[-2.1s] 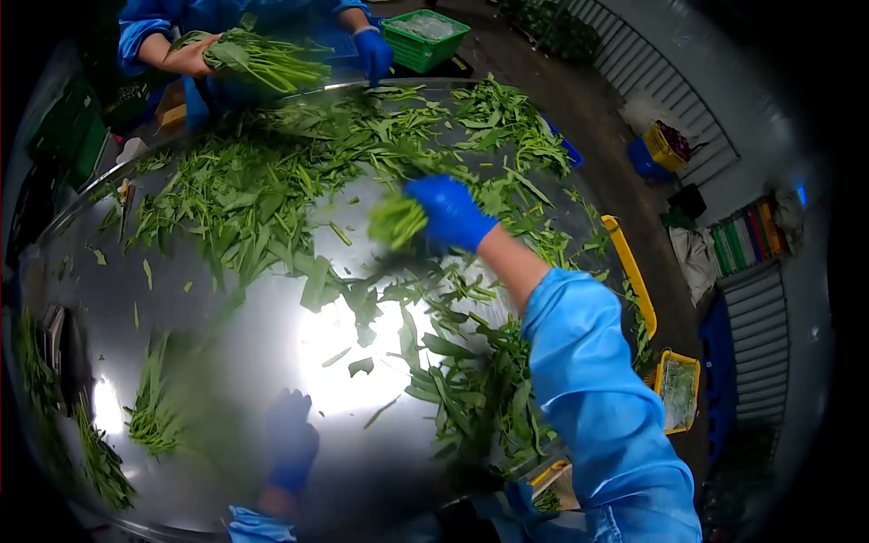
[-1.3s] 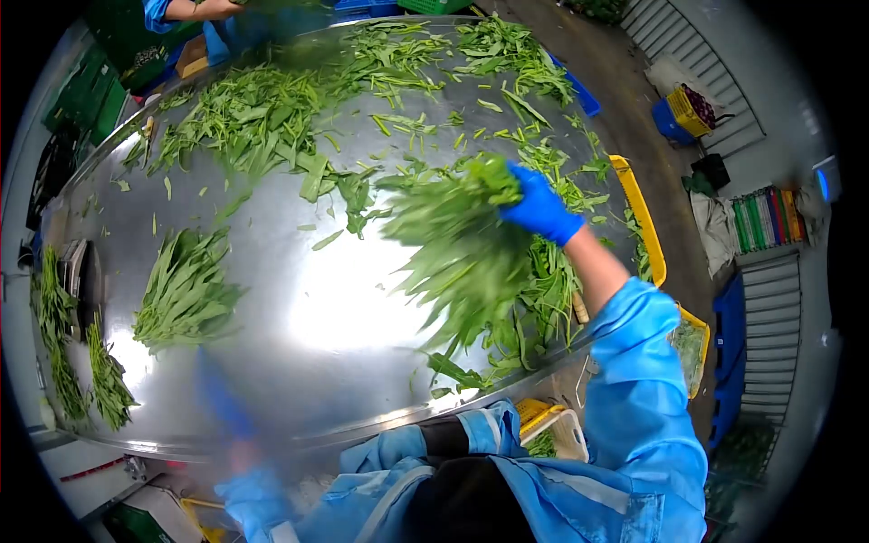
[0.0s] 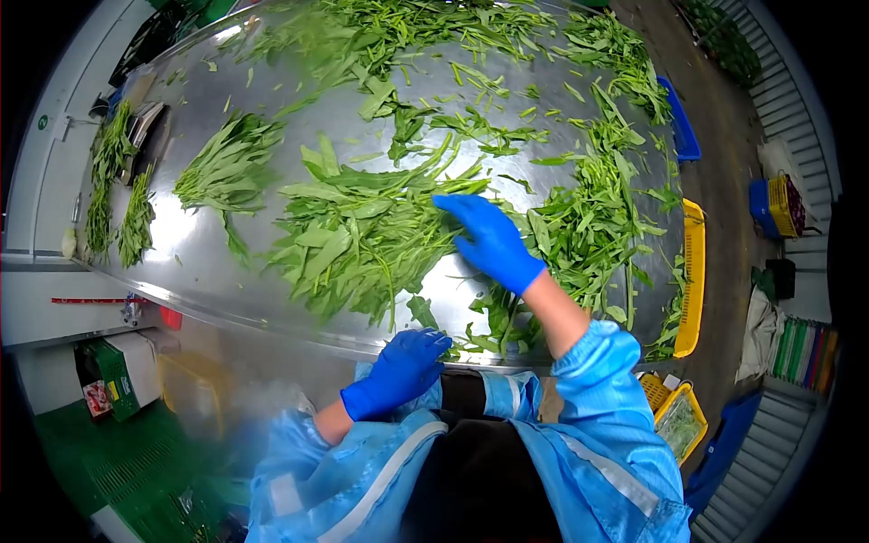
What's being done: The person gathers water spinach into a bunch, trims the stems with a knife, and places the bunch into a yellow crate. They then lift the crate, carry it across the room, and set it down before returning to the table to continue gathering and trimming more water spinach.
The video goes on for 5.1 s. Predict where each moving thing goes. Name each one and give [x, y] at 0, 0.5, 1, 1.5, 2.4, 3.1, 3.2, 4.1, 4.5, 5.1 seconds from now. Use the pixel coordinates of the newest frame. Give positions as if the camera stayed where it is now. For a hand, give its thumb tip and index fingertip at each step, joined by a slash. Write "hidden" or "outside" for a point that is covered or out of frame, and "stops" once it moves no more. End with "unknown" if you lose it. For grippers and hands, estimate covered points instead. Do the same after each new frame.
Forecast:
bunch of water spinach: [369, 233] [355, 231] [369, 245] [645, 333] hidden hidden hidden hidden hidden hidden
wooden-handled knife: [586, 323] [586, 323] [586, 323] [586, 323] [586, 323] [656, 335] [670, 322] [627, 325] stops
pile of loose leaf trimmings: [591, 224] [591, 224] [591, 224] [591, 224] [591, 224] [630, 218] [653, 225] [648, 237] [650, 255] [650, 255]
left hand: [439, 367]/[449, 340] [421, 354]/[432, 330] [420, 359]/[434, 338] [439, 367]/[461, 359] [476, 336]/[479, 293] [609, 276]/[628, 224] [630, 273]/[652, 232] [611, 139]/[600, 116] [618, 140]/[610, 116] [591, 244]/[611, 204]
right hand: [460, 237]/[442, 198] [427, 246]/[387, 181] [421, 247]/[409, 219] [603, 408]/[633, 390] [597, 366]/[604, 353] [656, 343]/[654, 329] [662, 343]/[662, 330] [624, 332]/[638, 326] stops

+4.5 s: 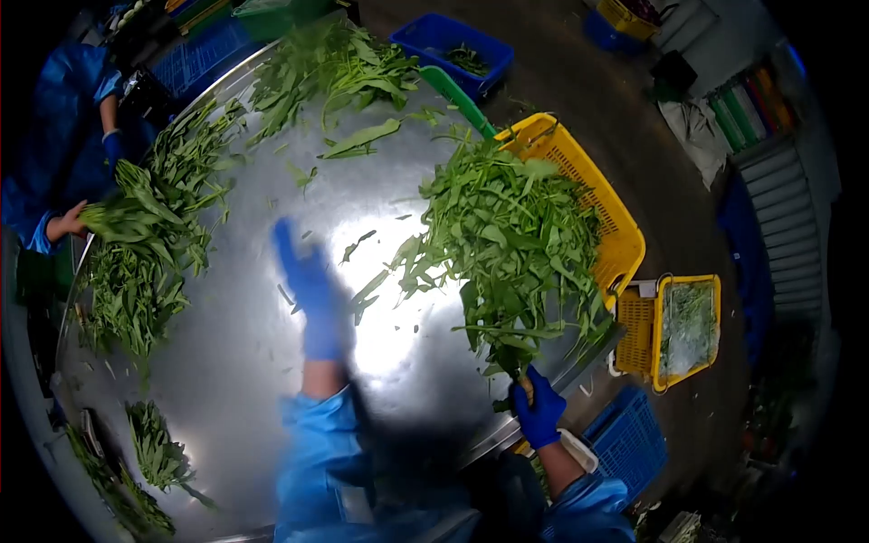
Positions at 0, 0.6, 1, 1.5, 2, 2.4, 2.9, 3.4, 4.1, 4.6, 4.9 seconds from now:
wooden-handled knife: [523, 380] [526, 368] [520, 355] [514, 328] [421, 271] [529, 201] [408, 414] [544, 266] [480, 155] [565, 240] [474, 319]
pile of loose leaf trimmings: [509, 244] [509, 244] [509, 244] [509, 244] [514, 223] [556, 212] [554, 220] stops
left hand: [315, 243]/[288, 222] [382, 383]/[355, 345] [390, 492]/[408, 477] [448, 423]/[457, 404] [373, 385]/[340, 370] unknown
right hand: [517, 386]/[532, 367] [523, 386]/[537, 368] [520, 386]/[533, 369] [521, 384]/[520, 373] [448, 293]/[443, 275] [544, 205]/[549, 199] [465, 433]/[459, 424] [587, 301]/[589, 288] [499, 153]/[502, 147] [598, 250]/[602, 235] [552, 365]/[549, 344]

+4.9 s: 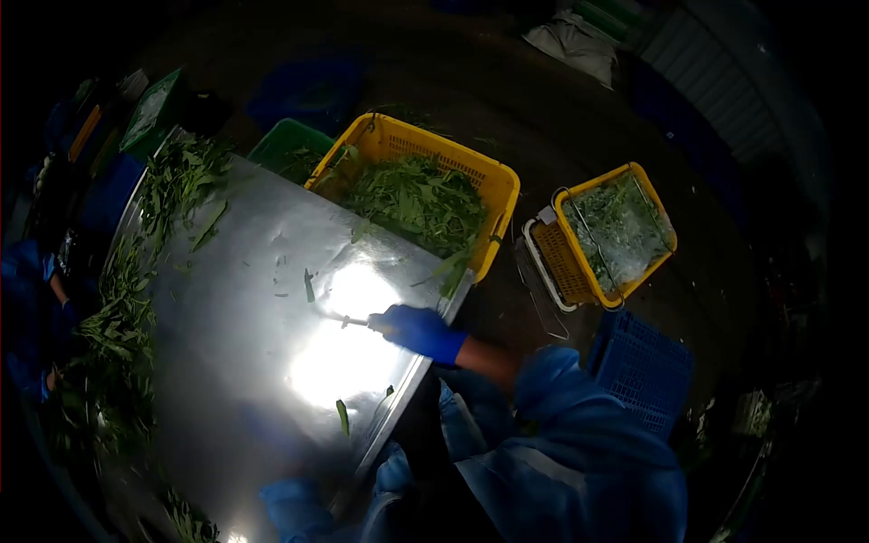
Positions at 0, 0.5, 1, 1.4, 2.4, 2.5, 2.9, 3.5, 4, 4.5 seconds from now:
wooden-handled knife: [356, 322] [330, 398] [340, 420] hidden hidden hidden hidden hidden hidden hidden
yellow crate of water spinach: [612, 233] [612, 233] [612, 233] [612, 233] [624, 231] [625, 230] [630, 225] [612, 227] [605, 235] [634, 235]
left hand: [262, 407]/[238, 402] [260, 400]/[245, 398] [244, 393]/[237, 386] [345, 318]/[324, 304] [481, 256]/[483, 228] [526, 234]/[517, 208] [562, 241]/[558, 242] [567, 256]/[568, 265] [572, 251]/[574, 258] [577, 266]/[583, 272]
right hand: [387, 338]/[372, 320] [363, 441]/[348, 435] [518, 395]/[519, 389] [542, 376]/[541, 370] [607, 302]/[605, 300] [617, 285]/[614, 284] [656, 258]/[652, 257] [670, 214]/[674, 207] [655, 198]/[652, 204] [688, 223]/[687, 235]

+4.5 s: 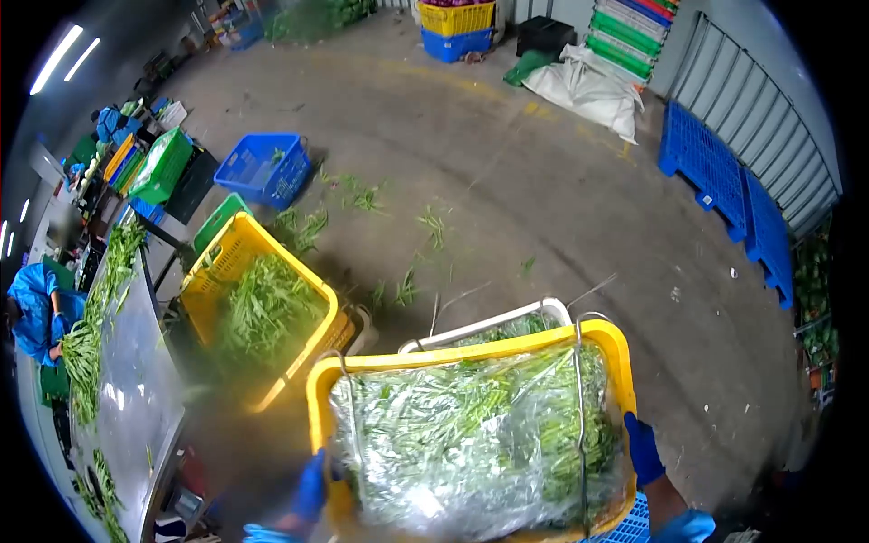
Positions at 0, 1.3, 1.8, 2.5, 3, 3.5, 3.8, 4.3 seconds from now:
yellow crate of water spinach: [472, 434] [450, 456] [434, 464] [385, 459] [379, 474] [393, 454] stops
left hand: [322, 453]/[338, 462] outside outside outside outside outside outside outside
right hand: [627, 416]/[622, 432] [605, 342]/[587, 336] [561, 339]/[544, 336] [499, 325]/[492, 325] [504, 372]/[489, 355] [488, 411]/[486, 378] [474, 423]/[451, 402] [546, 336]/[526, 313]

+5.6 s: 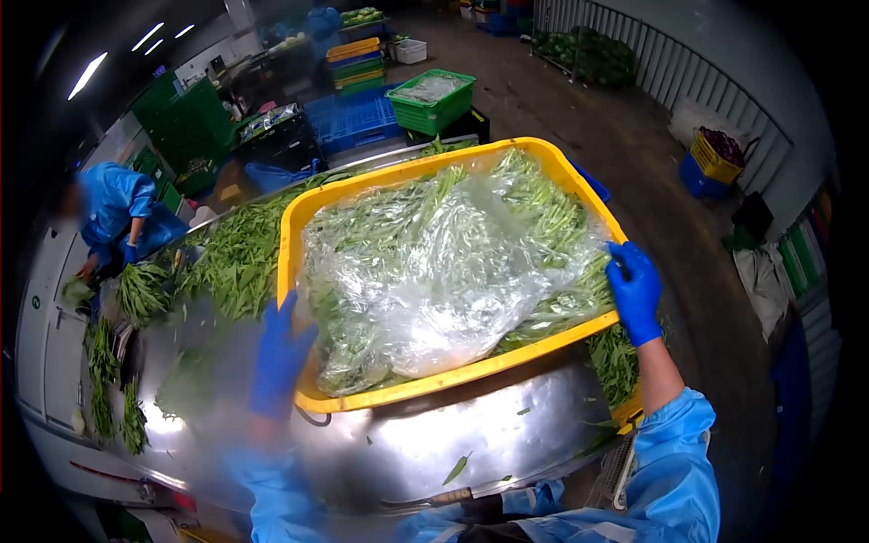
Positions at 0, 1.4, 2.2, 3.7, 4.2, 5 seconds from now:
clear plastic liner: [448, 278] [450, 287] [458, 300] [489, 309] [479, 306] [491, 274]
left hand: [307, 325]/[291, 293] [331, 327]/[332, 313] [390, 334]/[365, 258] [291, 481]/[284, 454] [349, 447]/[355, 416] [315, 269]/[305, 212]
right hand: [612, 268]/[615, 251] [527, 270]/[514, 225] [581, 318]/[585, 264] [710, 315]/[708, 298] [591, 258]/[585, 240] [623, 100]/[616, 59]

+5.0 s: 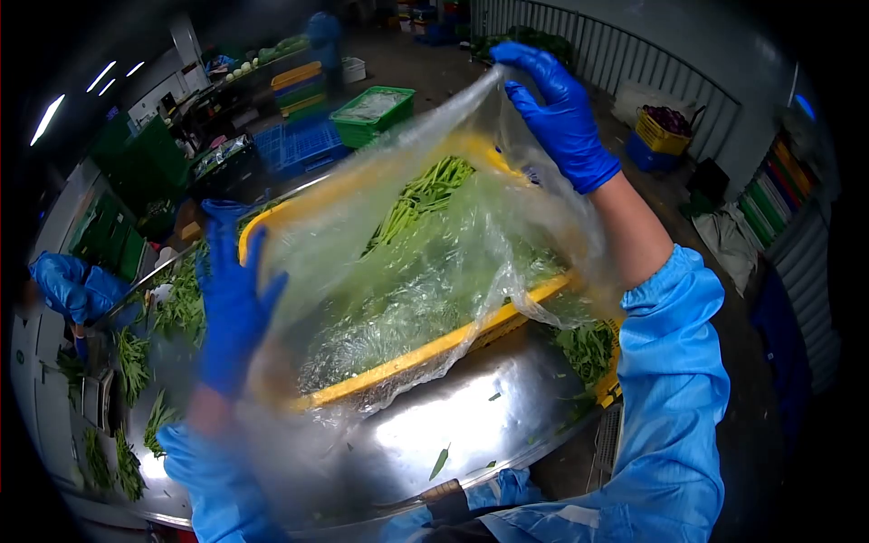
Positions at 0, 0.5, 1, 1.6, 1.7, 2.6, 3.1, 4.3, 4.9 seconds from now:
yellow crate of water spinach: [414, 278] [414, 278] [414, 278] [414, 278] [414, 278] [414, 278] [405, 273] [406, 261] [406, 261]
clear plastic liner: [421, 258] [404, 278] [398, 292] [424, 324] [430, 335] [440, 380] [431, 367] stops
handful of water spinach stems: hidden hidden hidden hidden hidden [376, 252] [376, 252] [376, 252] [389, 223]
left hand: [271, 278]/[257, 227] [244, 267]/[228, 242] [236, 233]/[232, 206] [250, 337]/[251, 327] [217, 309]/[216, 299] [326, 472]/[317, 447] [324, 406]/[304, 370] [368, 282]/[355, 247] [410, 250]/[385, 206]
right hand: [519, 85]/[504, 51] [518, 156]/[494, 128] [511, 148]/[488, 127] [541, 189]/[542, 195] [569, 163]/[566, 155] [602, 306]/[595, 303] [576, 245]/[583, 229] [427, 220]/[392, 188] [401, 223]/[381, 202]

